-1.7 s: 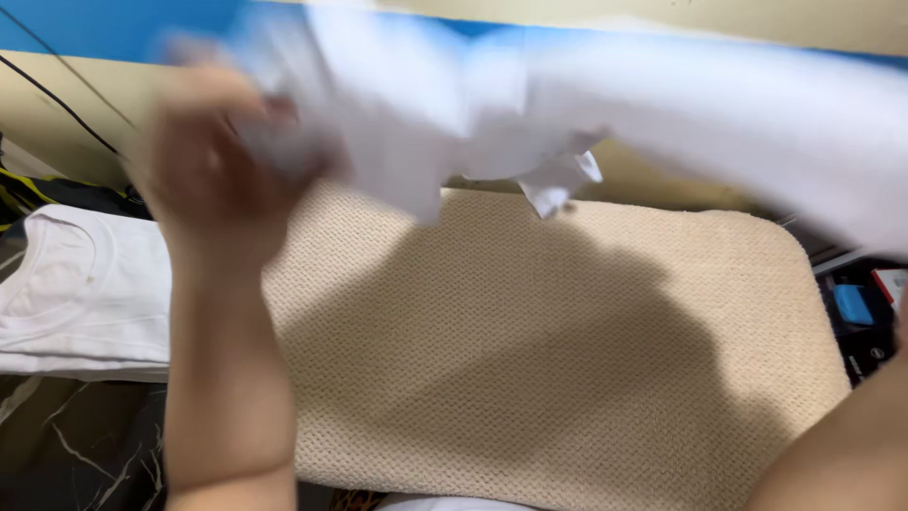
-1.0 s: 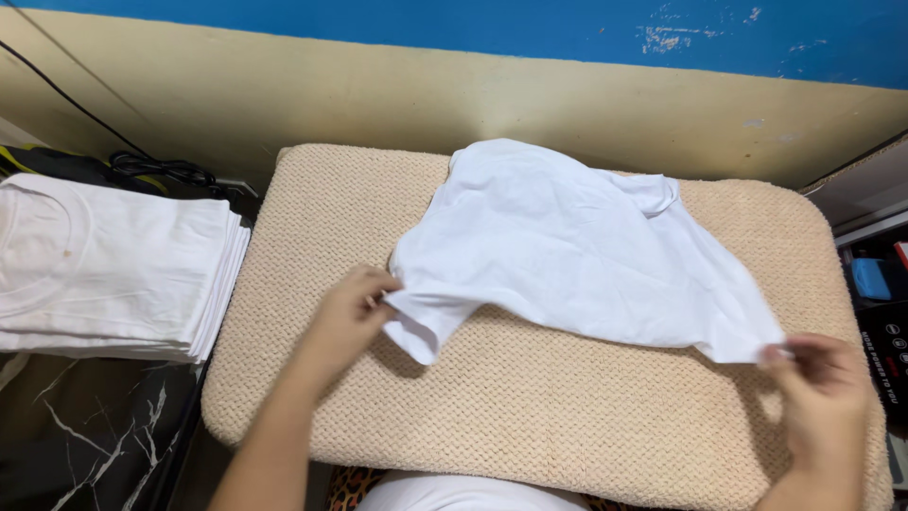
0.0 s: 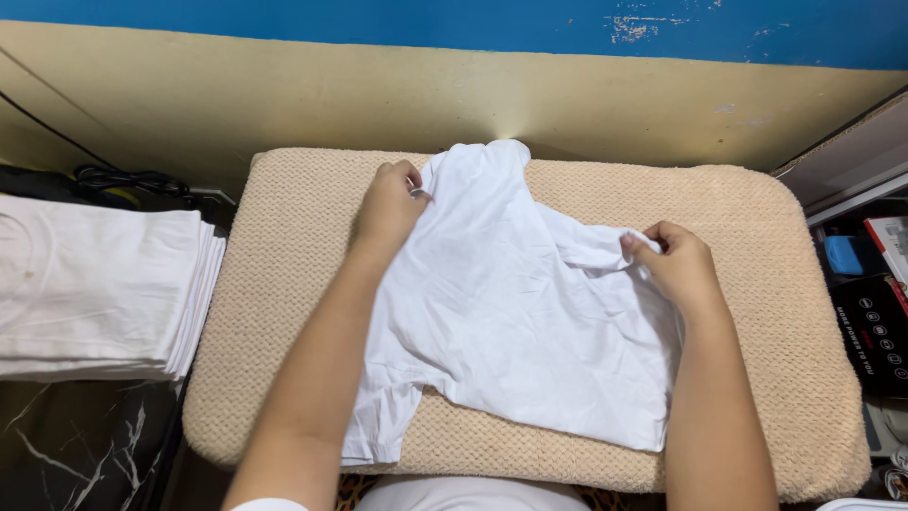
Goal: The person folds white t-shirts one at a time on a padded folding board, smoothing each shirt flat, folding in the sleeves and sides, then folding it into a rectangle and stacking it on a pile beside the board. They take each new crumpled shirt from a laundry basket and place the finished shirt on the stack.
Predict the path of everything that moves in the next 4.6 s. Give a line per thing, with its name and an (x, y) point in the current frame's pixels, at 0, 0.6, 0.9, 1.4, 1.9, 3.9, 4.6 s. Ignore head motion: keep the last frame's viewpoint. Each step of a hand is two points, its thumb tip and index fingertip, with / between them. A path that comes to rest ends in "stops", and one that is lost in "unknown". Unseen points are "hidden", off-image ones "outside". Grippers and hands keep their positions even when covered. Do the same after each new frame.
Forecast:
white t-shirt: (518, 312) (535, 308) (532, 298) (532, 310) (542, 306) (410, 372) (511, 317)
left hand: (428, 196)/(417, 187) (456, 208)/(438, 201) (379, 165)/(380, 158) (390, 217)/(390, 216) (428, 162)/(425, 159) (45, 241)/outside (354, 160)/(349, 127)
right hand: (628, 245)/(644, 248) (726, 238)/(691, 231) (723, 246)/(698, 230) (754, 272)/(773, 244) (765, 255)/(770, 238) unknown

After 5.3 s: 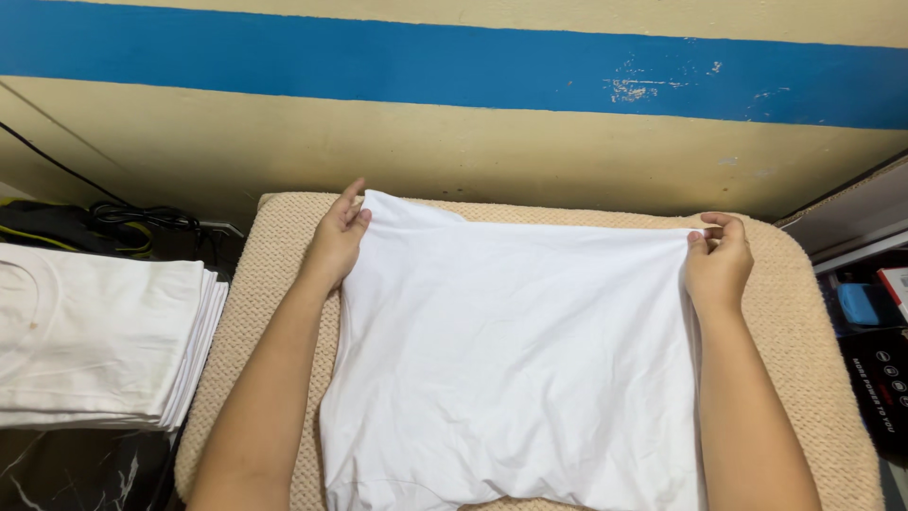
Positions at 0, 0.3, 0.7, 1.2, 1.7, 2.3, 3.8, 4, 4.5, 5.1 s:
white t-shirt: (518, 355) (509, 351) (503, 357) (514, 352) (515, 348) (523, 353) (511, 356) (520, 366) (552, 395) (547, 380)
left hand: (370, 209)/(361, 179) (348, 237)/(337, 217) (374, 245)/(370, 224) (448, 273)/(436, 236) (334, 319)/(305, 297) (344, 415)/(320, 363) (466, 300)/(461, 275) (582, 269)/(580, 259) (671, 235)/(666, 226) (674, 211)/(668, 214)
right hand: (694, 234)/(706, 221) (687, 243)/(706, 229) (647, 244)/(651, 238) (526, 272)/(554, 229) (685, 338)/(717, 318) (710, 455)/(738, 437) (724, 371)/(723, 368) (716, 368)/(713, 360) (689, 382)/(698, 380) outside/(686, 413)

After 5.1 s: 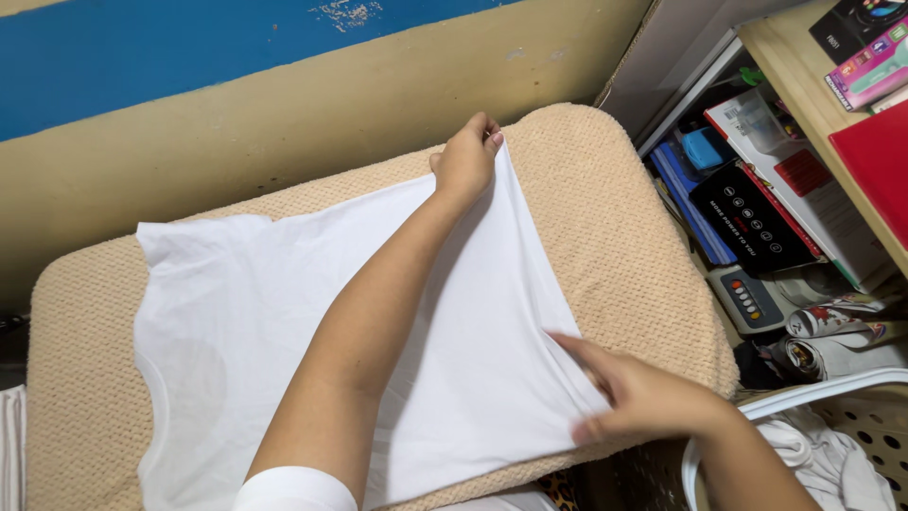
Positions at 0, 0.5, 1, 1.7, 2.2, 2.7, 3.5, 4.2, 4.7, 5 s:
white t-shirt: (404, 348) (422, 339) (391, 347) (352, 350) (352, 350) (352, 350) (352, 350) (367, 352) (372, 361) (357, 294)
left hand: (498, 134)/(495, 139) (503, 133)/(501, 138) (476, 170)/(476, 158) (266, 328)/(234, 292) (374, 307)/(357, 264) (273, 263)/(244, 231) (383, 431)/(389, 373) outside/(218, 506) outside (174, 370)/(221, 353)
right hand: (570, 428)/(557, 325) (613, 401)/(618, 355) (580, 376)/(583, 348) (444, 299)/(468, 238) (389, 302)/(376, 261) (470, 191)/(485, 151) (458, 379)/(479, 318) (649, 413)/(632, 388) (628, 348)/(623, 320) (588, 242)/(592, 201)

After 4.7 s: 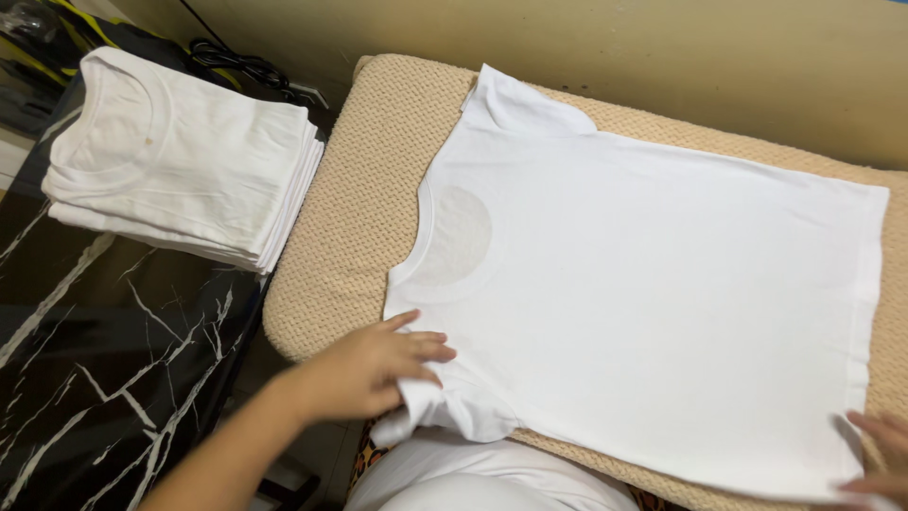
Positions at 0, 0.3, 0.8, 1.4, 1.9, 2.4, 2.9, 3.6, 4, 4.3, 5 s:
white t-shirt: (617, 298) (629, 230) (634, 235) (636, 239) (631, 241) (631, 241) (631, 241) (633, 238) (624, 244) stops
left hand: (404, 386)/(441, 381) (467, 199)/(484, 206) (430, 269)/(433, 201) (396, 296)/(417, 270) (456, 313)/(445, 299) (503, 338)/(478, 263) (507, 344)/(482, 264) (500, 338)/(472, 256) (497, 345)/(475, 261) (503, 353)/(489, 271) (556, 355)/(554, 267)
right hand: (830, 449)/(857, 422) (880, 326)/outside (837, 373)/outside (813, 391)/(894, 326) (729, 339)/(778, 293) (683, 335)/(742, 292) (651, 250)/(669, 220) (495, 184)/(513, 175) (482, 292)/(483, 281) (524, 279)/(530, 266) (666, 218)/(707, 167)

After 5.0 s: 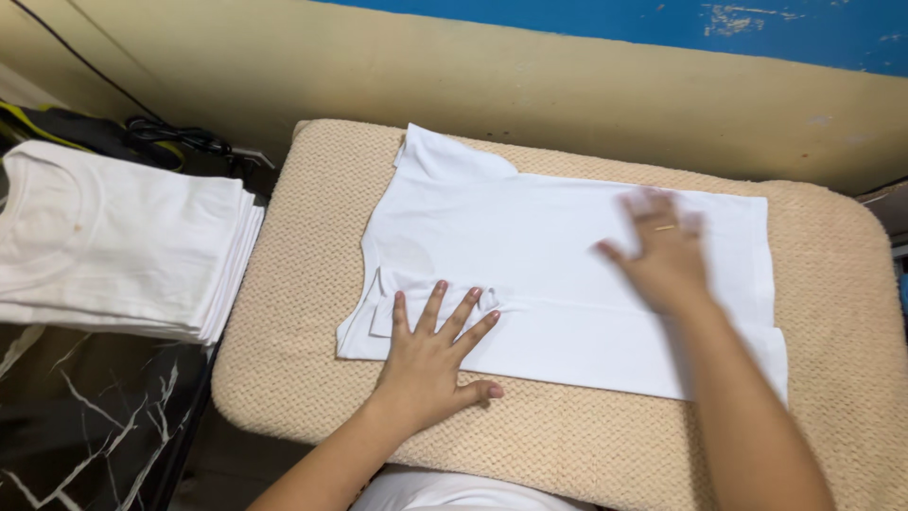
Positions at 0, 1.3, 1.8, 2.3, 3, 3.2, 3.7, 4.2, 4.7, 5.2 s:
white t-shirt: (560, 284) (570, 306) (571, 313) (575, 316) (570, 312) (569, 311) (565, 309) (569, 309) (554, 303) (505, 293)
left hand: (509, 396)/(497, 310) (379, 256)/(391, 241) (405, 320)/(396, 308) (406, 316)/(406, 302) (409, 240)/(388, 210) (412, 255)/(395, 221) (391, 218)/(388, 215) (479, 274)/(470, 230) (490, 284)/(476, 232) (501, 272)/(522, 261)
right hand: (597, 249)/(626, 199) (783, 295)/(789, 288) (791, 328)/(781, 321) (524, 307)/(492, 282) (475, 239)/(484, 224) (474, 252)/(477, 236) (419, 293)/(406, 262) (511, 255)/(526, 218) (757, 297)/(802, 294) (586, 276)/(590, 244)

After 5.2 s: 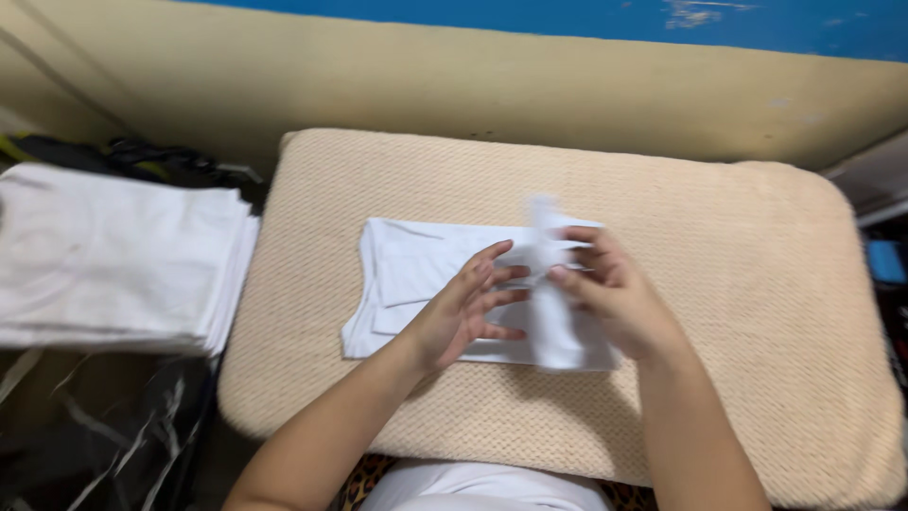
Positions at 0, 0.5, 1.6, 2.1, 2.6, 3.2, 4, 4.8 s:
white t-shirt: (490, 291) (454, 297) (458, 294) (447, 293) (352, 282) (105, 258) (136, 259) (136, 259)
left hand: (483, 271)/(504, 258) (372, 314)/(369, 234) (386, 285)/(364, 244) (390, 293)/(432, 287) (276, 294)/(316, 258) (73, 309)/(76, 258) (82, 270)/outside (510, 302)/(512, 256)
right hand: (566, 268)/(568, 237) (490, 286)/(492, 258) (522, 381)/(525, 260) (492, 280)/(509, 267) (409, 404)/(396, 383) (442, 314)/(438, 286) (438, 314)/(435, 287) (636, 355)/(631, 330)

